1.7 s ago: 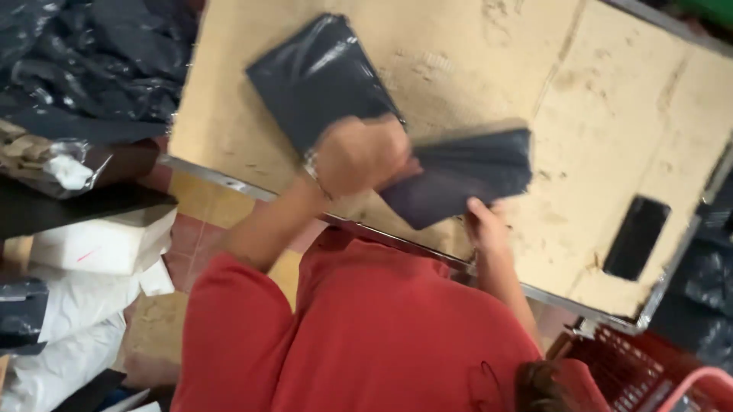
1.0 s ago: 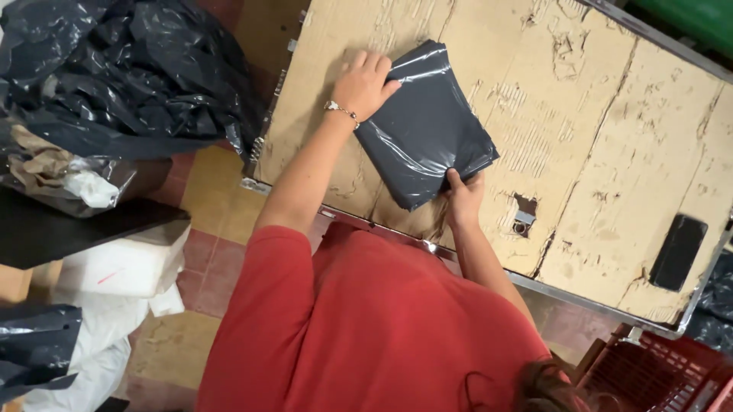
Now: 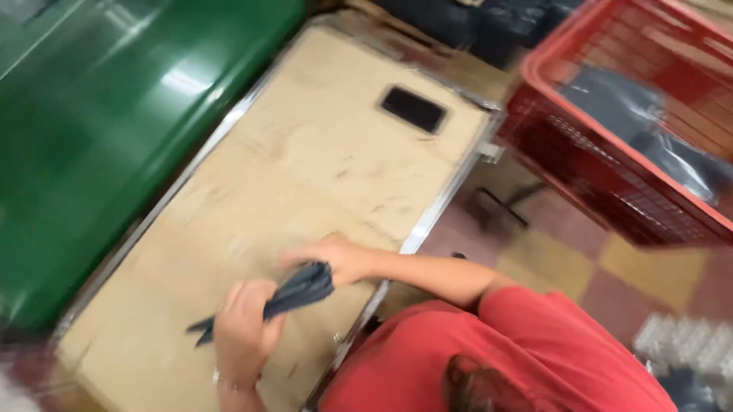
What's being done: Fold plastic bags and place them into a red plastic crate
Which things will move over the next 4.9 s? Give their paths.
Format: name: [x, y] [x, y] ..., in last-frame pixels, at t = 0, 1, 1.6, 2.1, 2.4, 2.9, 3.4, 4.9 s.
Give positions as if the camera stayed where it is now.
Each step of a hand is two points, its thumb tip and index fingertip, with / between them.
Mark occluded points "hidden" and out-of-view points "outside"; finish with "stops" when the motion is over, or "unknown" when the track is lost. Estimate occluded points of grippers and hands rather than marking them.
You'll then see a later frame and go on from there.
black plastic bag: [281, 295] [631, 107] [654, 102] [638, 108] [620, 110] [610, 86] hidden hidden
black plastic bag: hidden hidden hidden hidden hidden outside outside [98, 374]
left hand: [285, 301]/[274, 289] [550, 111]/[543, 111] [576, 116]/[567, 107] [586, 168]/[563, 159] [608, 155]/[572, 153] [251, 190]/[257, 193] [101, 245]/[127, 231] [155, 397]/outside
right hand: [312, 292]/[279, 257] [627, 114]/[624, 116] [606, 82]/[627, 59] [599, 94]/[598, 74] [587, 94]/[590, 75] [377, 133]/[368, 129] [227, 87]/[230, 107] [226, 259]/[237, 240]

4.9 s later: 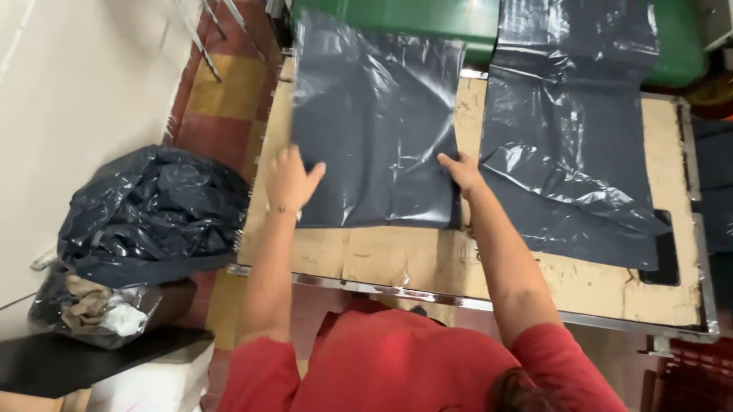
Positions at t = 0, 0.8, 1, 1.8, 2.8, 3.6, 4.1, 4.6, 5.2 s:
black plastic bag: [376, 128] [357, 131] [364, 138] [377, 139] [368, 189] [381, 198] [382, 209] [359, 212] [348, 214]
black plastic bag: [569, 132] [569, 132] [569, 132] [569, 132] [569, 132] [569, 132] [569, 132] [569, 132] [578, 167]
left hand: [324, 167]/[295, 149] [293, 220]/[290, 225] [289, 230]/[286, 234] [393, 170]/[388, 149] [345, 183]/[325, 150] [317, 243]/[317, 238] [318, 183]/[322, 199] [351, 178]/[343, 160] [578, 185]/[588, 182]
right hand: [433, 154]/[445, 153] [445, 203]/[454, 199] [445, 214]/[451, 211] [426, 105]/[437, 69] [392, 220]/[399, 188] [358, 257]/[361, 219] [412, 242]/[407, 240] [563, 238]/[558, 239] [649, 188]/[666, 195]

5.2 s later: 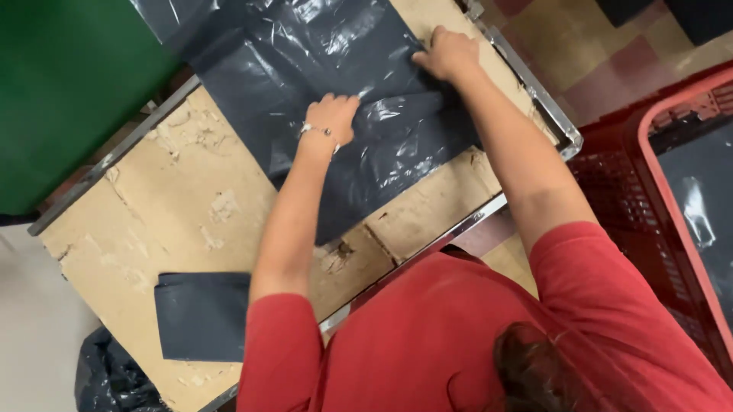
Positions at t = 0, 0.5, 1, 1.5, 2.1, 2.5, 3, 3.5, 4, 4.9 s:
black plastic bag: [332, 103] [334, 104] [323, 128] [319, 302] [286, 155] [307, 135] [299, 130] [299, 144] [345, 190] [370, 217]
left hand: [346, 123]/[354, 108] [362, 187]/[370, 192] [385, 207]/[359, 187] outside [140, 199]/[185, 169] [230, 174]/[226, 184] [312, 141]/[286, 122] [227, 162]/[273, 149] [271, 188]/[261, 185] [372, 228]/[367, 223]
right hand: [412, 55]/[437, 42] [403, 83]/[421, 51] [402, 89]/[390, 73] [514, 241]/[514, 231] [334, 35]/[344, 30] [333, 28]/[337, 14] [320, 41]/[338, 16] [312, 58]/[307, 42] [423, 177]/[422, 177] [375, 290]/[365, 278]

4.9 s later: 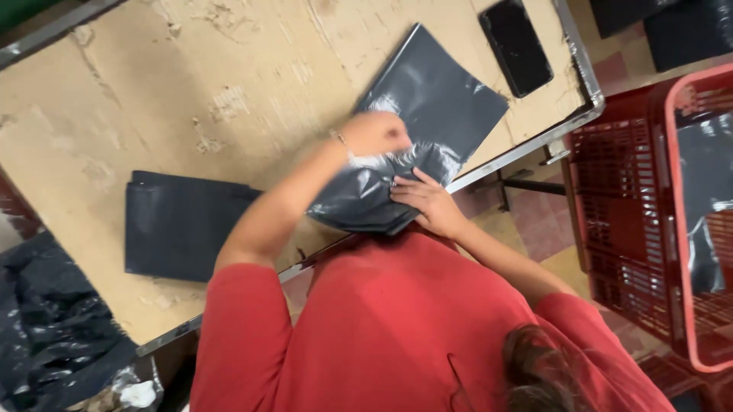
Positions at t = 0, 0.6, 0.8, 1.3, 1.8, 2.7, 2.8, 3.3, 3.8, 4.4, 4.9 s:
black plastic bag: [412, 132] [432, 103] [433, 102] [419, 125] [166, 264] [194, 243] [202, 265] [685, 204] [701, 189] outside [717, 202]
left hand: [413, 143]/[401, 141] [375, 96]/[362, 97] [391, 92]/[369, 81] [380, 171]/[381, 159] [125, 243]/[118, 257] [167, 210]/[149, 197] [183, 240]/[166, 222] [626, 132]/[621, 64] [638, 147]/[636, 137] [671, 215]/[652, 201] [653, 231]/[629, 208]
right hand: [403, 210]/[390, 199] [467, 139]/[454, 146] [470, 136]/[464, 143] [425, 150]/[426, 152] [235, 240]/[233, 215] [231, 301]/[211, 265] [239, 271]/[237, 195] [654, 204]/[664, 195] [717, 201]/[713, 195] [683, 155]/[716, 128] [706, 155]/outside

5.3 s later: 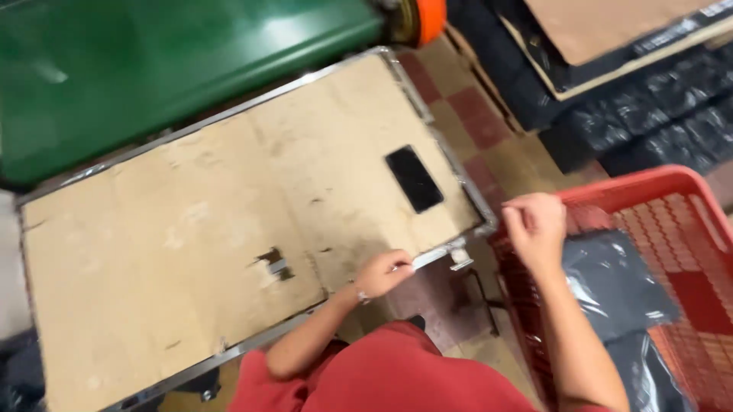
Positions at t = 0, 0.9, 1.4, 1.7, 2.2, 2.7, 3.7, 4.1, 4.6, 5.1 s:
black plastic bag: hidden [40, 52] [77, 115] [19, 165] [13, 374] [88, 278] [120, 245] [128, 238] [140, 283] [128, 293]
black plastic bag: hidden outside [245, 42] [237, 96] [278, 158] stops
left hand: [412, 268]/[414, 267] [104, 162]/[127, 164] [83, 170]/[118, 175] [63, 247]/[86, 252] outside outside [169, 278]/[148, 255] [147, 257]/[151, 250] [55, 298]/[95, 273] [104, 369]/[95, 335]
right hand: [503, 208]/[503, 208] [250, 111]/[259, 113] [264, 81]/[284, 91] [298, 196]/[301, 198] [178, 350]/[182, 347] [196, 231]/[211, 221] [178, 212]/[206, 203] [163, 161]/[170, 153] [207, 249]/[197, 244] [225, 268]/[214, 254]

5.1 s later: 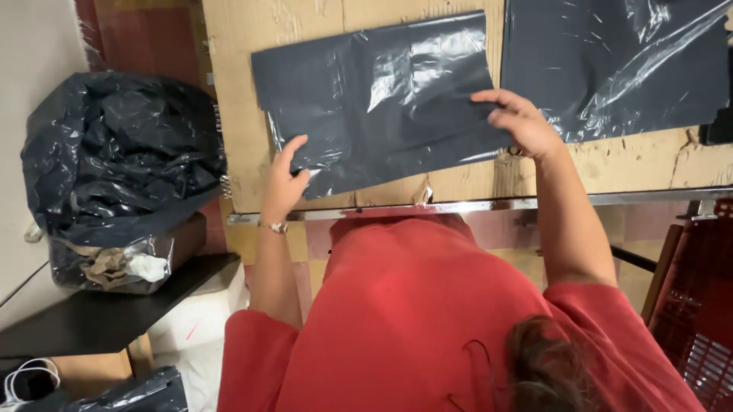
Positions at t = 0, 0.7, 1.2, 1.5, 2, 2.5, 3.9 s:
black plastic bag: [380, 103] [376, 110] [407, 142] [426, 123] [390, 118] [356, 107] [356, 107]
black plastic bag: [616, 66] [616, 66] [616, 66] [616, 66] [616, 66] [588, 12] [577, 60]
left hand: [308, 176]/[307, 135] [321, 198]/[306, 185] [394, 186]/[391, 183] [354, 91]/[351, 102] [335, 99]/[324, 92] [526, 69]/[509, 69] [503, 82]/[493, 78]
right hand: [492, 119]/[476, 94] [487, 154]/[478, 152] [392, 217]/[379, 205] [456, 165]/[446, 163] [520, 159]/[508, 150] outside [671, 111]/[676, 101]

